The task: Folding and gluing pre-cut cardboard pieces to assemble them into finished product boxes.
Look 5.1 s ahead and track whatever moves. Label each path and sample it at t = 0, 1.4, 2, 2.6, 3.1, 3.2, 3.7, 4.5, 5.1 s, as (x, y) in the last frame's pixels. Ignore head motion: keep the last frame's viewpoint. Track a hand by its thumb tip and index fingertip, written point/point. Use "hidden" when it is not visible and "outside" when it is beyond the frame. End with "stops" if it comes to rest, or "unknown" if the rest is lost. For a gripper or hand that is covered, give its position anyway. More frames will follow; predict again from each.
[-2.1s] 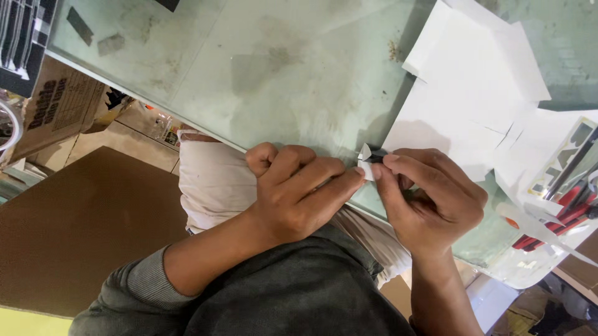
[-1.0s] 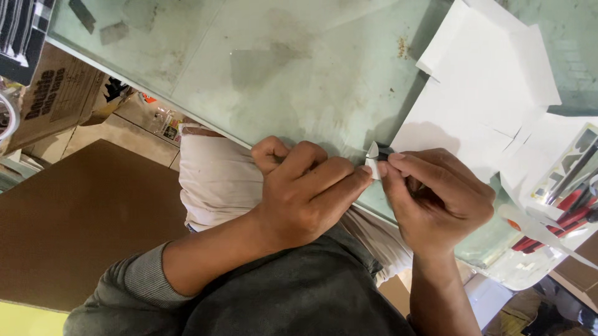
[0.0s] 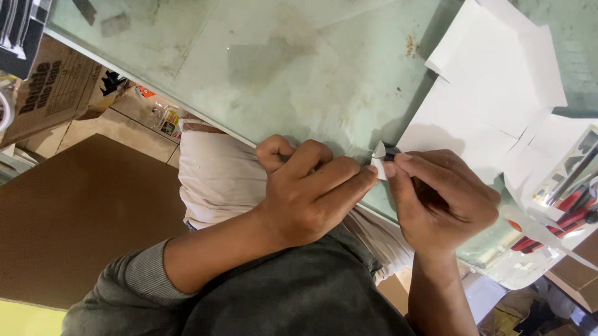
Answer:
white die-cut cardboard box blank: (520, 138) (532, 144) (568, 163) (563, 158) (567, 165) (566, 167) stops
left hand: (375, 161)/(369, 176) (354, 162)/(371, 158) (385, 154)/(400, 143) (398, 146)/(413, 144) (414, 156)/(422, 145) (421, 155)/(428, 146) (422, 165)/(449, 162) (429, 171)/(442, 160) (409, 183)/(437, 160)
right hand: (388, 155)/(401, 158) (391, 154)/(395, 160) (416, 165)/(416, 169) (429, 180)/(416, 157) (426, 190)/(431, 180) (428, 189)/(433, 183) (438, 188)/(440, 187) (428, 185)/(430, 184) (535, 247)/(585, 259)

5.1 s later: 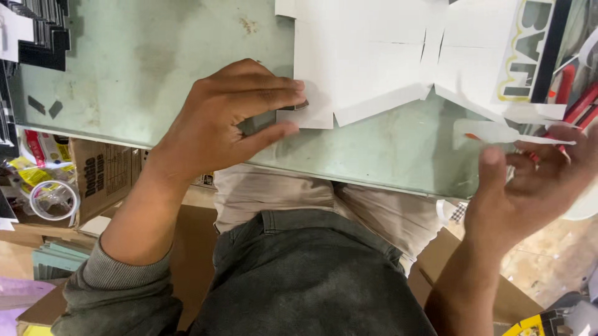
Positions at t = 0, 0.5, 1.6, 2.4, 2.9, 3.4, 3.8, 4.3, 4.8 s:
white die-cut cardboard box blank: (431, 46) (412, 47) (399, 45) (402, 46) (405, 46) (411, 47) (418, 45) (420, 44) (410, 41)
small white glue bottle: (489, 133) (508, 156) (377, 141) (388, 151) (488, 149) (469, 140) (438, 133) (507, 163) (497, 157)
left hand: (298, 129)/(305, 97) (292, 118)/(301, 94) (296, 124)/(299, 96) (295, 127)/(299, 97) (292, 125)/(302, 101) (295, 118)/(304, 101) (289, 114)/(300, 101) (286, 110)/(299, 102) (287, 107)/(301, 98)
right hand: (493, 144)/(561, 133) (487, 166)/(487, 157) (372, 140)/(382, 130) (393, 150)/(393, 137) (470, 142)/(492, 131) (478, 168)/(511, 167) (427, 134)/(446, 116) (481, 165)/(513, 147) (320, 129)/(336, 127)

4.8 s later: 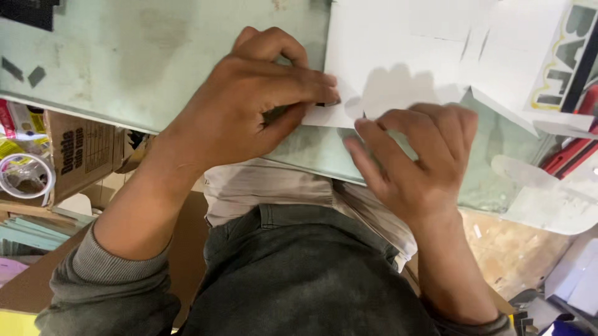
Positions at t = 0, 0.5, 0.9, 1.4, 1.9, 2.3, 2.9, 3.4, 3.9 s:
white die-cut cardboard box blank: (473, 45) (461, 39) (461, 34) (461, 25) (457, 27) (459, 28) (455, 25) (455, 36) (471, 38)
left hand: (318, 103)/(335, 94) (312, 103)/(336, 94) (328, 119)/(332, 95) (333, 108)/(332, 95) (335, 106)/(322, 98) (329, 106)/(338, 71) (317, 108)/(343, 47) (321, 113)/(341, 45) (332, 123)/(350, 69)
right hand: (346, 128)/(364, 128) (345, 105)/(355, 105) (345, 104)/(355, 103) (348, 102)/(356, 103) (348, 103)/(357, 106) (338, 106)/(346, 106) (333, 82)/(338, 98) (320, 94)/(334, 102) (341, 110)/(350, 107)

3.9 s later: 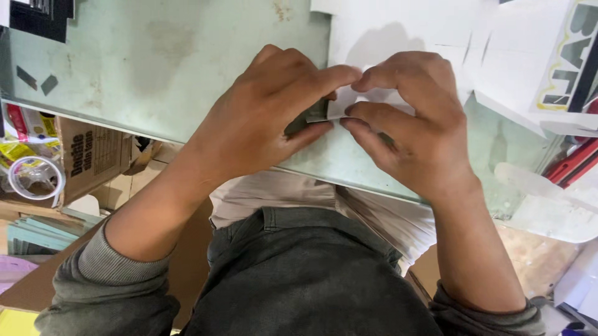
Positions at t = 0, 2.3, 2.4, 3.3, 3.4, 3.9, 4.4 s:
white die-cut cardboard box blank: (475, 47) (385, 31) (390, 31) (380, 10) (382, 9) (371, 10) (361, 16)
small white glue bottle: (526, 181) (526, 181) (526, 181) (526, 181) (526, 181) (526, 181) (541, 190)
left hand: (335, 129)/(352, 77) (295, 131)/(325, 137) (311, 134)/(323, 138) (366, 139)/(376, 149) (370, 140)/(381, 150) (396, 158)/(408, 159) (389, 183)/(402, 171)

